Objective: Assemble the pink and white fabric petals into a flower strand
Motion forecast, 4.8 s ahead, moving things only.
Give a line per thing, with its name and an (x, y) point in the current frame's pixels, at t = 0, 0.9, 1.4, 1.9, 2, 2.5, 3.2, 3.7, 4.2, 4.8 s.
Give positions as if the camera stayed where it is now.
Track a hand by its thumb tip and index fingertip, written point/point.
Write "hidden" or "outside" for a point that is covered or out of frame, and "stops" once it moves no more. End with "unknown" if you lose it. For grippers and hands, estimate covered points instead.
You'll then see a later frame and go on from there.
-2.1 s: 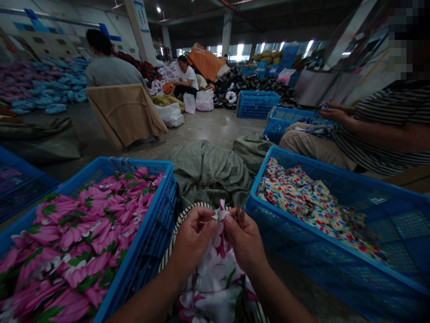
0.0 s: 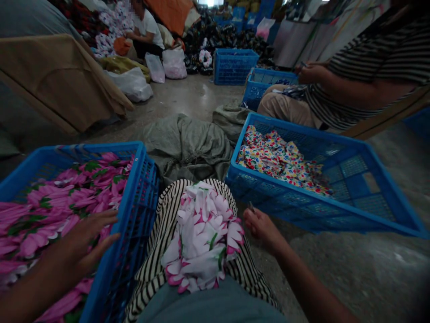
small metal thread snips: (252, 208) (243, 189) (234, 186) (220, 192) (216, 196) (222, 187) hidden hidden hidden hidden
pink and white fabric flower: hidden (209, 211) (205, 207) (201, 222) (202, 228) (193, 227) (199, 235) stops
left hand: (134, 241)/(143, 224) (213, 208)/(213, 204) (199, 206)/(201, 201) (193, 200)/(196, 178) (200, 210)/(202, 190) (188, 197)/(179, 207) (196, 200)/(190, 207) stops
right hand: (244, 211)/(246, 222) (235, 197)/(222, 193) (216, 191)/(219, 197) (205, 201)/(202, 197) (201, 205)/(201, 205) (226, 184)/(211, 194) (216, 192)/(208, 204) (219, 193)/(209, 201) (218, 191)/(211, 204) (220, 189)/(213, 205)

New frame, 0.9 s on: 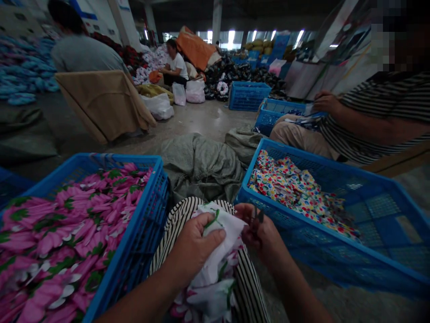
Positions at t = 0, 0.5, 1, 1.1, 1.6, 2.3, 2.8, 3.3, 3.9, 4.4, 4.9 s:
small metal thread snips: (259, 217) (249, 213) (236, 217) (232, 220) (237, 211) hidden hidden hidden hidden (248, 211) (243, 214)
pink and white fabric flower: (223, 235) (218, 231) (215, 247) (216, 255) (208, 251) (213, 262) (213, 261) (213, 261) (214, 263) (217, 250) (211, 235)
left hand: (228, 233)/(227, 229) (215, 229)/(217, 224) (211, 222)/(214, 200) (217, 233)/(219, 213) (207, 218)/(196, 227) (213, 223)/(207, 228) (211, 222)/(205, 229) (212, 223)/(204, 230) (214, 224)/(205, 229) (220, 231)/(210, 230) (206, 213)/(203, 217)
right hand: (250, 225)/(236, 218) (231, 215)/(233, 222) (220, 224)/(217, 219) (217, 228)/(215, 228) (242, 210)/(226, 218) (232, 217)/(223, 228) (235, 218)/(223, 225) (235, 216)/(225, 228) (236, 215)/(227, 230) (232, 213)/(235, 222) (239, 218)/(232, 229)

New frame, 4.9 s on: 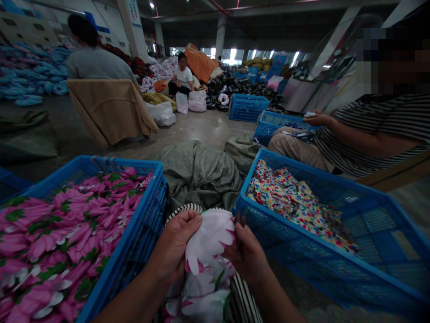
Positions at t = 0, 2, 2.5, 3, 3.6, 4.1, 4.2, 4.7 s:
small metal thread snips: (241, 220) (244, 233) (250, 228) (255, 225) (248, 246) (243, 225) (244, 224) (241, 230)
pink and white fabric flower: (210, 239) (212, 233) (181, 263) (145, 242) (107, 218) stops
left hand: (205, 217)/(202, 221) (213, 227)/(214, 230) unknown
right hand: (237, 223)/(230, 234) (228, 226)/(224, 237) (194, 249)/(198, 267) (240, 226)/(244, 238) (232, 249)/(232, 259) (225, 227)/(227, 235) (227, 225)/(229, 233) (225, 232)/(225, 239)

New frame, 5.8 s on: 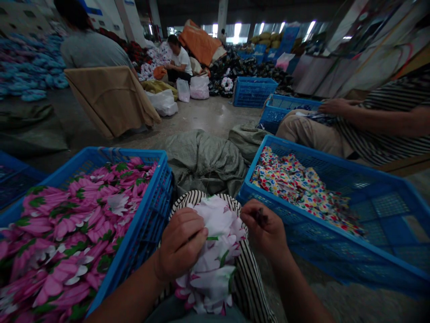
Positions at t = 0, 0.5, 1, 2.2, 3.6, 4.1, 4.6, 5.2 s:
small metal thread snips: (261, 217) hidden hidden (247, 212) (245, 231) (232, 224) (261, 219) (242, 219)
pink and white fabric flower: (215, 229) (214, 227) (215, 229) (217, 216) (210, 219) (181, 216) hidden hidden
left hand: (203, 233)/(210, 238) (196, 240)/(208, 252) (197, 241)/(212, 253) (210, 210)/(212, 206) (198, 203)/(201, 198) (156, 197)/(169, 193) (153, 230)/(155, 219) (208, 215)/(204, 228)
right hand: (244, 215)/(245, 220) (251, 228)/(232, 239) (243, 232)/(234, 249) (234, 217)/(233, 222) (232, 230)/(229, 235) (224, 231)/(222, 240) (248, 220)/(252, 229) (235, 221)/(226, 221)

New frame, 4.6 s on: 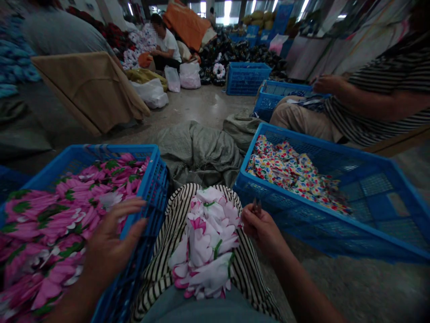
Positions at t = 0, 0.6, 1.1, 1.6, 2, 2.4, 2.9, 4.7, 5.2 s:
small metal thread snips: (257, 207) (237, 209) (240, 207) (241, 216) (239, 213) (238, 208) (236, 203) hidden hidden
pink and white fabric flower: hidden (210, 226) (213, 214) (210, 232) (209, 237) (210, 242) (209, 234) hidden hidden
left hand: (145, 228)/(146, 217) (202, 209)/(199, 221) (203, 210)/(199, 215) (213, 220)/(209, 217) (208, 210)/(203, 211) (211, 214)/(207, 217) (206, 209)/(202, 211) unknown
right hand: (243, 210)/(248, 217) (230, 212)/(222, 212) (222, 214)/(218, 205) (219, 219)/(223, 222) (226, 210)/(214, 214) (220, 214)/(211, 220) (238, 202)/(221, 204) unknown

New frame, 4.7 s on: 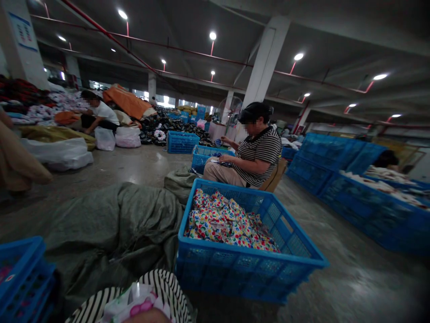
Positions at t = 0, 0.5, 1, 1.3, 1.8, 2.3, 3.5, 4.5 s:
small metal thread snips: hidden hidden hidden (152, 284) (152, 287) (144, 302) (140, 294) (179, 273)

